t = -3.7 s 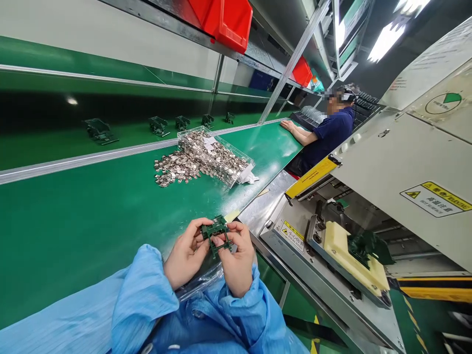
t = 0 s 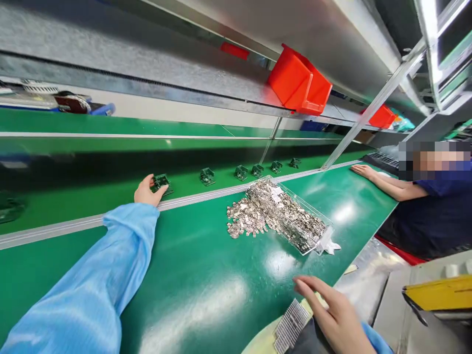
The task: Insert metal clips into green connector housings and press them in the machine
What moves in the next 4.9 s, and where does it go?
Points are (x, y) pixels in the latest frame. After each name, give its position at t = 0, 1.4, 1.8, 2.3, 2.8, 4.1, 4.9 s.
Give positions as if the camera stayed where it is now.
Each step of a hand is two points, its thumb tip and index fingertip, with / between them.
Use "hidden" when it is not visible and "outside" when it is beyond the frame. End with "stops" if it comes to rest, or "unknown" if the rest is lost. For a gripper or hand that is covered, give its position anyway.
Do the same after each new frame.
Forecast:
green connector housing: (160, 183) (183, 182) stops
green connector housing: hidden (156, 249) (225, 323) (232, 324) outside outside (327, 321)
left hand: (169, 187)/(154, 177) (135, 260)/(137, 257) (210, 332)/(214, 334) (233, 344)/(234, 300) outside/(261, 334) outside (342, 349)/(324, 309)
right hand: (289, 274)/(281, 272) outside outside outside outside outside (293, 347)/(284, 352)

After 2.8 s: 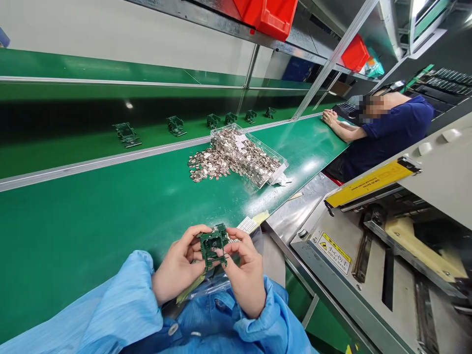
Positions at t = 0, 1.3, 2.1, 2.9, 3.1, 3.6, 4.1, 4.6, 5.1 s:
green connector housing: (214, 246) (217, 262) (259, 220) (255, 224) (255, 226) (256, 223) (246, 233) (252, 239) (263, 263)
left hand: (218, 262)/(212, 236) (215, 268)/(215, 253) (271, 234)/(266, 216) (265, 229)/(258, 213) (262, 232)/(259, 215) (261, 231)/(259, 215) (254, 239)/(246, 222) (251, 248)/(249, 231) (279, 279)/(284, 256)
right hand: (220, 251)/(220, 256) (217, 268)/(228, 269) (241, 242)/(237, 247) (240, 246)/(233, 253) (241, 247)/(233, 249) (232, 250)/(228, 260) (266, 254)/(263, 251) (255, 242)/(255, 248) (287, 304)/(309, 259)

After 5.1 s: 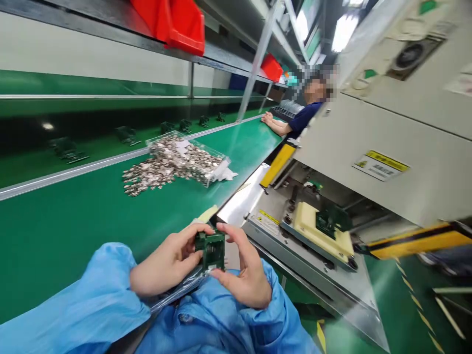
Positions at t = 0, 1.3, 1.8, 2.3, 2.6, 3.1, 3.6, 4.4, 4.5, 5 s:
green connector housing: (328, 220) (249, 239) (153, 210) (40, 176) outside outside stops
green connector housing: (211, 251) (328, 222) stops
green connector housing: hidden hidden hidden hidden hidden hidden outside (50, 252) (51, 256) (152, 250)
left hand: (207, 254)/(213, 234) (251, 250)/(255, 225) unknown
right hand: (213, 271)/(225, 227) (382, 284)/(385, 280) unknown

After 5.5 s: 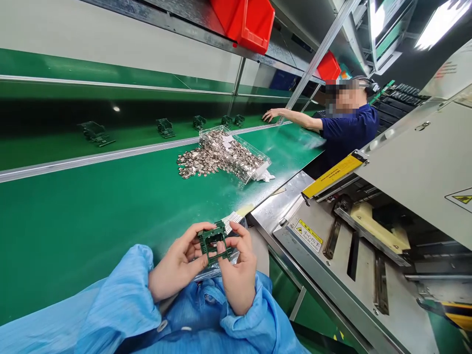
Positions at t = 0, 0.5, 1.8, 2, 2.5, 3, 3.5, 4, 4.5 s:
green connector housing: (390, 258) (390, 258) (390, 258) (390, 258) (390, 258) (390, 258) (390, 258) (390, 258) (404, 249)
green connector housing: (214, 242) (212, 247) (236, 215) (235, 214) (219, 209) (215, 221) (218, 227) (386, 301) (460, 292)
left hand: (215, 253)/(215, 231) (211, 251)/(213, 234) (236, 220)/(232, 206) (236, 219)/(232, 205) (225, 215)/(216, 203) (212, 226)/(213, 211) (215, 231)/(217, 216) (322, 272)/(333, 249) (419, 274)/(405, 229)
right hand: (220, 246)/(220, 248) (214, 247)/(221, 248) (220, 239)/(216, 252) (218, 243)/(213, 254) (232, 243)/(227, 247) (216, 223)/(214, 225) (224, 234)/(233, 215) (408, 329)/(427, 300) (463, 305)/outside

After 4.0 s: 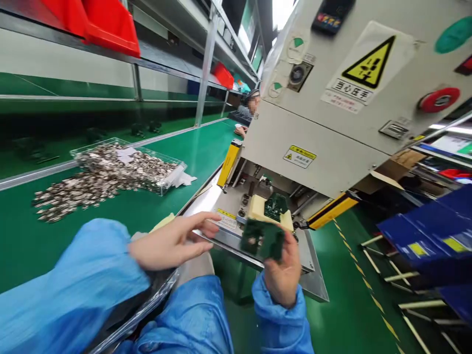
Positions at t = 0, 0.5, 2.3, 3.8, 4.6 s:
green connector housing: (275, 206) (274, 198) outside outside outside
green connector housing: (263, 240) (304, 210) hidden hidden hidden
small metal clip: hidden hidden hidden (47, 198) (107, 278)
left hand: (211, 247)/(223, 222) (278, 211)/(270, 185) outside unknown
right hand: (265, 253)/(277, 226) (299, 217)/(313, 207) (184, 211)/(193, 198) (27, 195)/(65, 199) (108, 279)/(115, 271)

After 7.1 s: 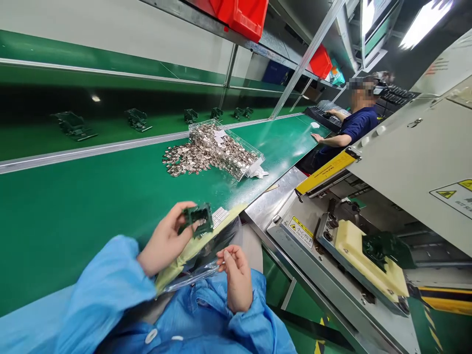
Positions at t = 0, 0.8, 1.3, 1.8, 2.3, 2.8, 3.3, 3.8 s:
green connector housing: (199, 218) (237, 215) (236, 217) (229, 208) (198, 224) (202, 228) stops
left hand: (204, 226)/(201, 211) (240, 222)/(235, 207) (237, 223)/(235, 208) (233, 212)/(226, 199) (197, 230)/(193, 213) (196, 234)/(198, 218) stops
right hand: (225, 250)/(223, 253) (219, 231)/(215, 241) unknown

